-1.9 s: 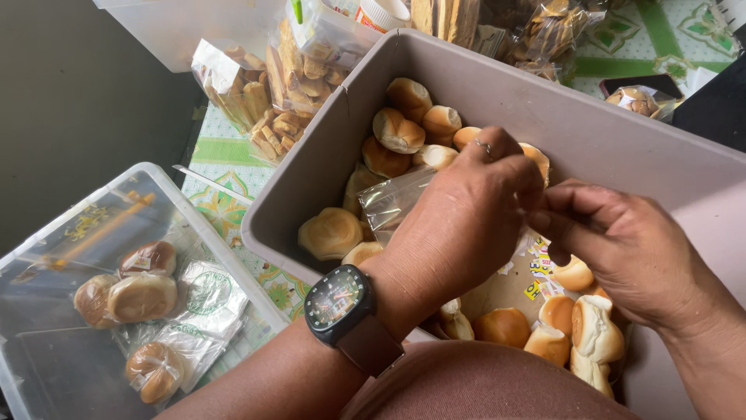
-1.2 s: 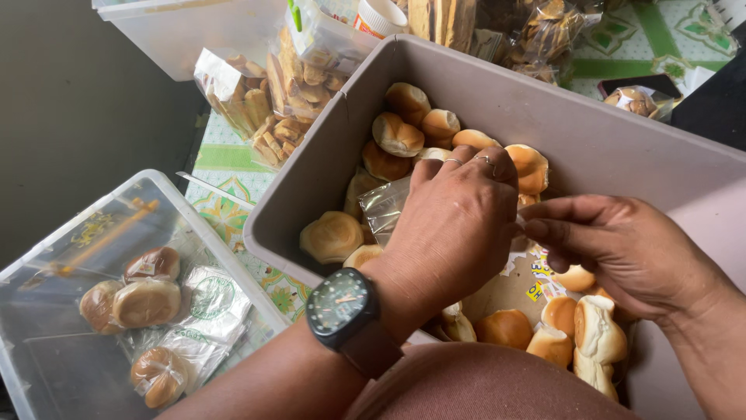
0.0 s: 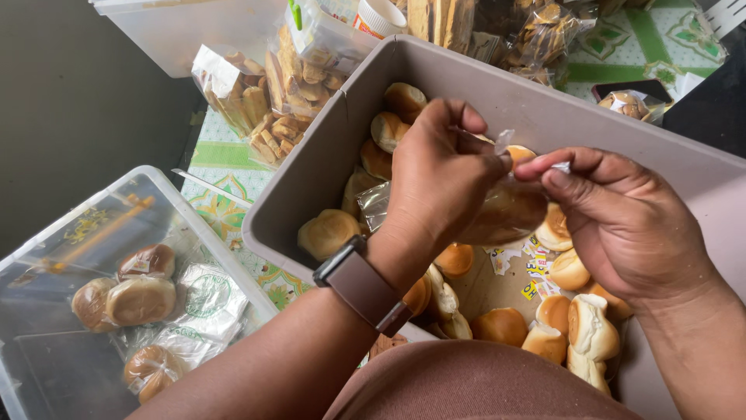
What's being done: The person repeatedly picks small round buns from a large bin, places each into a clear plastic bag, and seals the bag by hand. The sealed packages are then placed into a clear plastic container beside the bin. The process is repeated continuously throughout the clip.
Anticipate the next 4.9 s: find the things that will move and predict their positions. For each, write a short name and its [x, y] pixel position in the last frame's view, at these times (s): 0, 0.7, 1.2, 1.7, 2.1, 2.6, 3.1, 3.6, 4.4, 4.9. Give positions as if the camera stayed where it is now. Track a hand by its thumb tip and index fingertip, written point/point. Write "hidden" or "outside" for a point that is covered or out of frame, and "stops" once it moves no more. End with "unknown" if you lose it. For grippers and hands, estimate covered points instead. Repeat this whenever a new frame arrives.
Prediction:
bun in a clear bag with label: [504, 212] hidden hidden [480, 223] [253, 189] [197, 280] stops
stack of clear plastic bags: [373, 204] [373, 204] [373, 204] [373, 204] [403, 218] [405, 214] [473, 155] [432, 179] [437, 197] [359, 169]
clear plastic bag: hidden hidden hidden hidden hidden hidden hidden hidden [544, 146] [477, 251]
left hand: [501, 159]/[476, 132] [519, 174]/[532, 142] [531, 205]/[510, 190] [492, 247]/[492, 155] [267, 207]/[251, 165] [136, 160]/[115, 146] [401, 133]/[431, 164] [369, 155]/[361, 151] [434, 214]/[407, 135] [443, 221]/[455, 194]
right hand: [558, 174]/[543, 161] [545, 186]/[523, 180] [554, 179]/[527, 191] [542, 179]/[532, 170] [446, 209]/[451, 198] [450, 198]/[447, 197] [547, 144]/[533, 133] [541, 176]/[528, 175] [614, 136]/[592, 126] [492, 229]/[478, 236]

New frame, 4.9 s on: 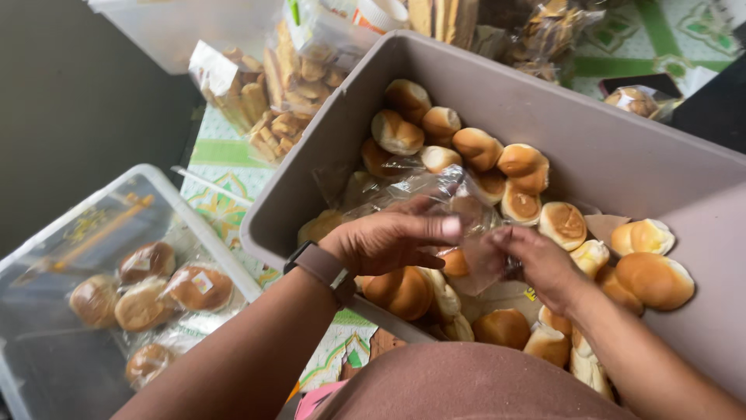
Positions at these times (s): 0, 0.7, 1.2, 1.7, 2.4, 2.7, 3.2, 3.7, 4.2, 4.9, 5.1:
round golden bun: [563, 224] [563, 224] [563, 224] [563, 224] [563, 224] [563, 224] [563, 224] [563, 224] [563, 224] [569, 213] [591, 204]
clear plastic bag: [480, 254] [426, 288] [438, 305] [430, 193] [485, 223] [483, 224] [456, 255] [484, 200] [476, 247] [461, 243] [460, 241]
left hand: [445, 227]/[458, 198] [394, 228]/[399, 221] [413, 268]/[419, 257] [424, 200]/[424, 154] [464, 193]/[466, 168] [463, 203]/[462, 178] [482, 226]/[473, 198] [498, 232]/[486, 189] [442, 238]/[463, 220] [418, 235]/[451, 206] [418, 231]/[448, 200]
right hand: [496, 232]/[481, 238] [536, 223]/[557, 205] [352, 225]/[343, 180] [489, 162]/[446, 178] [514, 175]/[500, 173] [521, 176]/[508, 172] [495, 207]/[473, 213] [503, 211]/[493, 212] [516, 238]/[511, 233] [554, 233]/[570, 196] [584, 200]/[603, 194]

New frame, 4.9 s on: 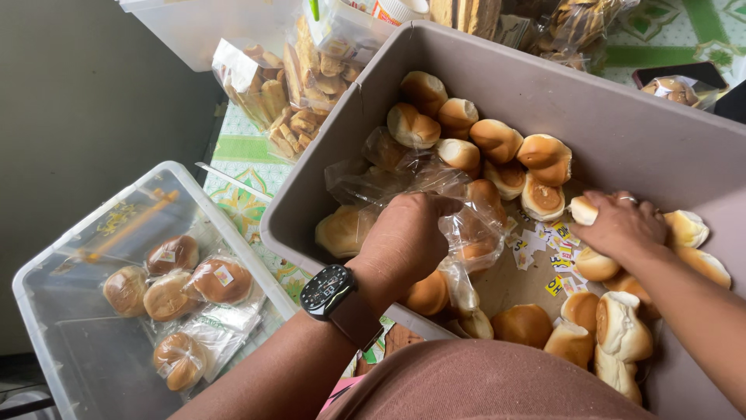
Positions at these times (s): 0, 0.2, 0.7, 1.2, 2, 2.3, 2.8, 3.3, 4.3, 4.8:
round golden bun: [587, 211] [611, 202] [613, 171] [557, 230] [552, 210] hidden hidden hidden hidden hidden
clear plastic bag: [472, 243] [471, 241] [505, 243] [494, 236] [524, 196] [545, 228] [544, 218] [526, 221] [511, 230] [499, 256]
left hand: [428, 235]/[462, 205] [429, 231]/[460, 198] [486, 208]/[499, 186] [519, 239]/[501, 173] [594, 299]/[658, 242] [530, 223]/[564, 177] [509, 234]/[537, 186] [488, 236]/[518, 185] [502, 250]/[519, 188] [487, 241]/[529, 223]
right hand: [572, 231]/[591, 193] [605, 197]/[626, 190] [632, 203]/[633, 141] [535, 244]/[558, 200] [530, 246]/[530, 215] [562, 218]/[545, 212] [568, 230]/[574, 223] [565, 227]/[565, 223] [507, 255]/[501, 247] [508, 275]/[523, 229]

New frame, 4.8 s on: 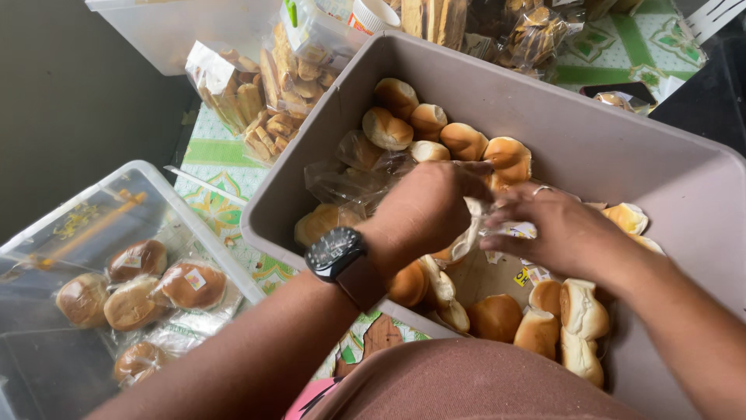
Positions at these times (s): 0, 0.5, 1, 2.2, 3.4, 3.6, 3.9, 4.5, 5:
round golden bun: hidden [482, 239] [535, 202] [538, 239] hidden hidden hidden hidden hidden
clear plastic bag: [476, 226] [485, 227] [536, 197] [532, 228] [520, 195] [516, 207] [511, 224] [527, 200] [525, 224]
left hand: [465, 208]/[502, 191] [471, 163]/[470, 176] [499, 111]/[501, 113] [512, 170]/[507, 169] [507, 177]/[520, 148] [509, 173]/[517, 153] [509, 201]/[513, 189] [519, 199]/[518, 198] [500, 202]/[486, 193]
right hand: [484, 245]/[496, 205] [525, 165]/[514, 184] [659, 89]/[632, 136] [578, 169]/[581, 154] [547, 175]/[537, 168] [539, 174]/[533, 171] [525, 211]/[515, 207] [551, 196]/[526, 197] [551, 227]/[556, 228]

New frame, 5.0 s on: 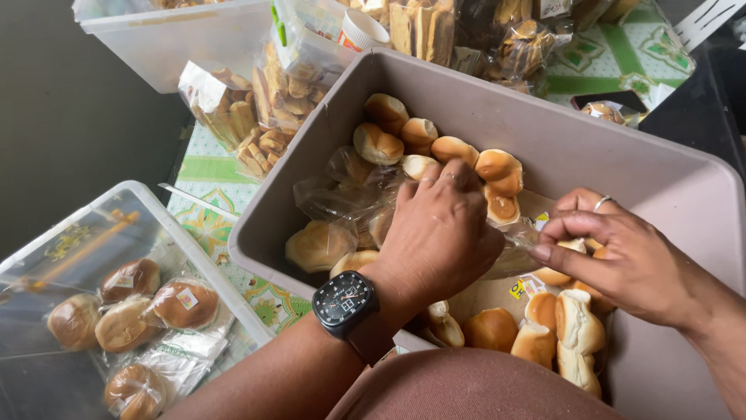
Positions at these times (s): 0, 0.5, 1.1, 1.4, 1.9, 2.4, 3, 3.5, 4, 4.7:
stack of clear plastic bags: [347, 203] [347, 203] [347, 203] [347, 203] [347, 203] [347, 203] [347, 203] [387, 219] [413, 209] [471, 208]
round golden bun: hidden [505, 245] [480, 252] hidden hidden hidden [451, 247] [244, 301] [89, 341] [89, 341]
clear plastic bag: [513, 251] [499, 242] [480, 249] [482, 249] [484, 249] [487, 249] [460, 244] [247, 300] [89, 341] [89, 341]
left hand: [487, 231]/[474, 221] [488, 185]/[521, 192] [494, 204]/[472, 175] [503, 238]/[496, 170] [495, 213]/[501, 170] [489, 244]/[492, 238] [475, 265]/[458, 224] [150, 262]/[110, 203] [353, 198]/[336, 173] [446, 195]/[445, 201]
right hand: [540, 252]/[545, 252] [583, 203]/[592, 221] [534, 222]/[519, 210] [514, 216]/[503, 203] [517, 216]/[498, 214] [524, 230]/[501, 236] [517, 225]/[523, 219] [441, 210]/[446, 199] [459, 181]/[458, 176] [540, 180]/[527, 168]

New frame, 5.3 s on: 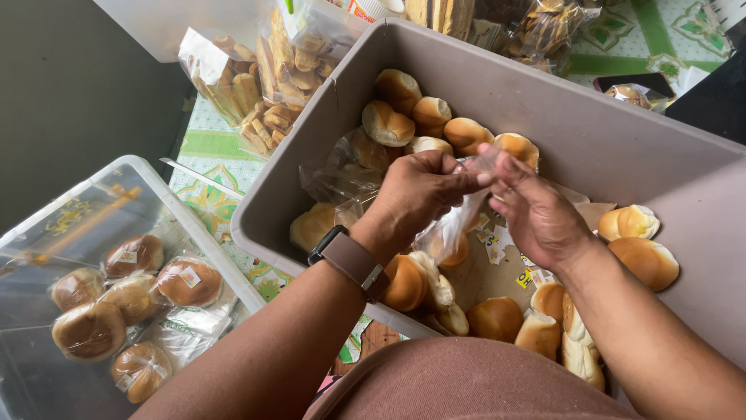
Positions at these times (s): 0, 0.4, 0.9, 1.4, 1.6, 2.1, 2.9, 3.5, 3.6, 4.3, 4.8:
stack of clear plastic bags: [449, 224] [341, 156] [351, 186] stops
golden bun with yellow patch: [564, 249] [564, 249] [564, 249] [564, 249] [564, 249] [560, 214] [554, 156] [491, 206] [487, 206] [480, 205] [476, 205]
clear plastic bag: hidden [505, 187] [518, 207] [472, 254] [450, 278] [477, 254] [460, 231] [466, 226] [477, 213] [486, 238] [488, 217]
left hand: [483, 172]/[461, 181] [302, 99]/[282, 71] [469, 147]/[452, 139] [474, 215]/[448, 203] [482, 254]/[469, 221] [440, 236]/[456, 231] [447, 211]/[458, 194] [460, 202]/[470, 155] [473, 215]/[476, 159] [465, 226]/[469, 216] [449, 212]/[471, 182]
right hand: [512, 169]/[490, 158] [553, 160]/[546, 160] [539, 171]/[531, 172] [516, 201]/[509, 202] [487, 227]/[477, 226] [520, 248]/[514, 242] [589, 178]/[597, 133] [497, 239]/[513, 196] [493, 238]/[505, 193] [501, 232]/[493, 219] [532, 261]/[543, 262]

